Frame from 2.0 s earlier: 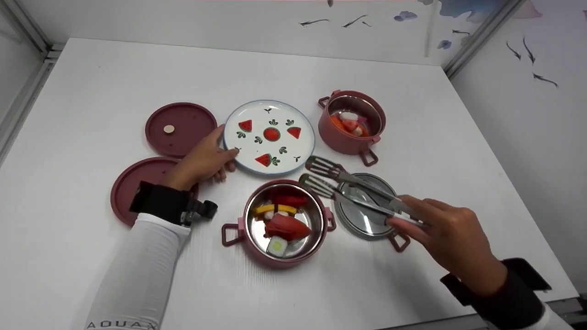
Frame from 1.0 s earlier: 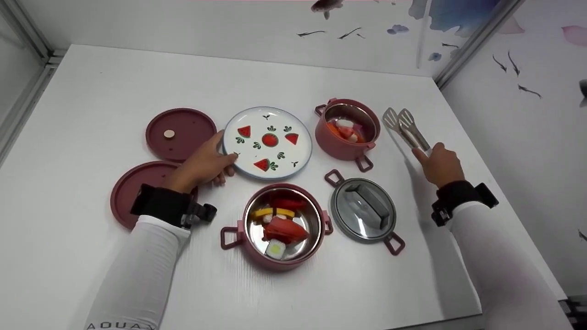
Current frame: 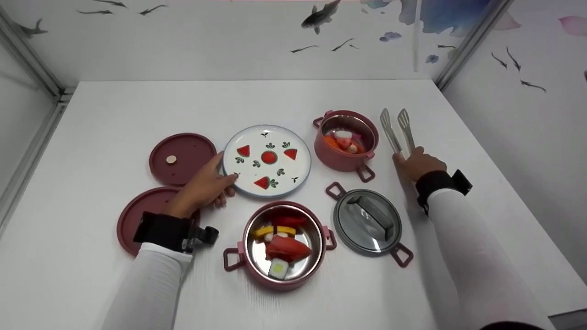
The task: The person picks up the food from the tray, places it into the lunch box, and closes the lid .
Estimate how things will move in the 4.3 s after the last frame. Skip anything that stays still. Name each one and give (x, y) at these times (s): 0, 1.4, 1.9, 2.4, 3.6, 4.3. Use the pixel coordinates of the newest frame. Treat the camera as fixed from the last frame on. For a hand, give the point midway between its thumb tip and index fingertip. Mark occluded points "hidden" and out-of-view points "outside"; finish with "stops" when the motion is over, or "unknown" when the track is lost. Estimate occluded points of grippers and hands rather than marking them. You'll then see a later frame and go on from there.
large maroon inner lid: (145, 211) (145, 211) (163, 225) (171, 216) (278, 241) (282, 243)
left hand: (239, 164) (164, 184) (150, 203) (148, 196) (267, 208) (283, 208)
right hand: (409, 157) (407, 154) (406, 155) (408, 154) (289, 212) (290, 212)

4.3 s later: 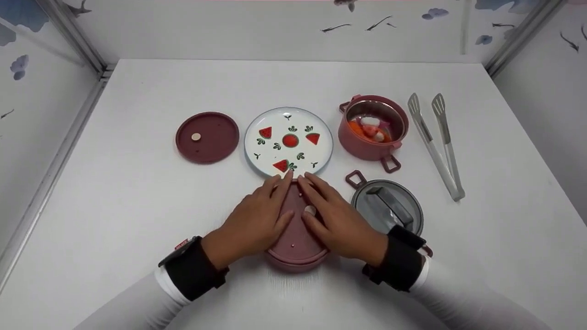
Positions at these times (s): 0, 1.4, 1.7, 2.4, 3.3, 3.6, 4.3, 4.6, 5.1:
large maroon inner lid: (294, 226) (288, 225) (312, 227) stops
small maroon inner lid: (207, 138) (207, 138) (207, 138) (213, 127) (377, 110) (378, 114) (376, 116) stops
left hand: (297, 192) (276, 167) unknown
right hand: (304, 196) (299, 203) (298, 204) (297, 206) (404, 100) (401, 98) (388, 102) stops

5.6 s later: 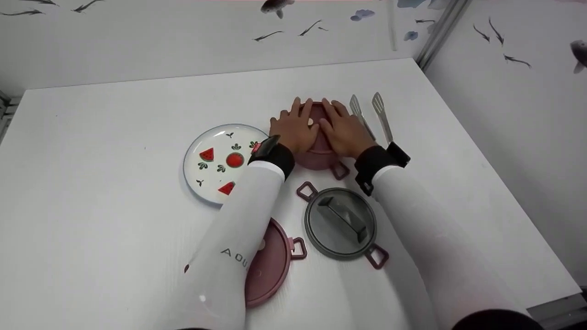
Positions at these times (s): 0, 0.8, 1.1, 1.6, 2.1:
right hand: (327, 111) (329, 110) (341, 112) (343, 132) (349, 127)

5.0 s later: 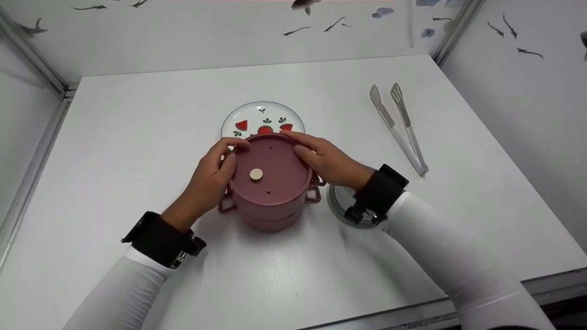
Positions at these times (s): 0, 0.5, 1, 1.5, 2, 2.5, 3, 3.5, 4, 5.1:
gray transparent lid with handle: (353, 199) (353, 199) (353, 199) (353, 199) (353, 199) (353, 199) (353, 199) (353, 199) (353, 199) (360, 183)
right hand: (290, 142) (293, 140) (298, 146) (294, 141) (295, 142) (296, 142) (296, 143) (296, 144) (298, 143) (361, 169)

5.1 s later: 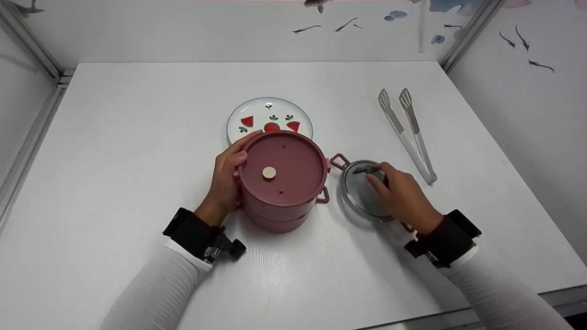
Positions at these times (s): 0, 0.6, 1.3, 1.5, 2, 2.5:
gray transparent lid with handle: (374, 191) (316, 149) (282, 164) stops
right hand: (371, 175) (311, 129) (265, 152) stops

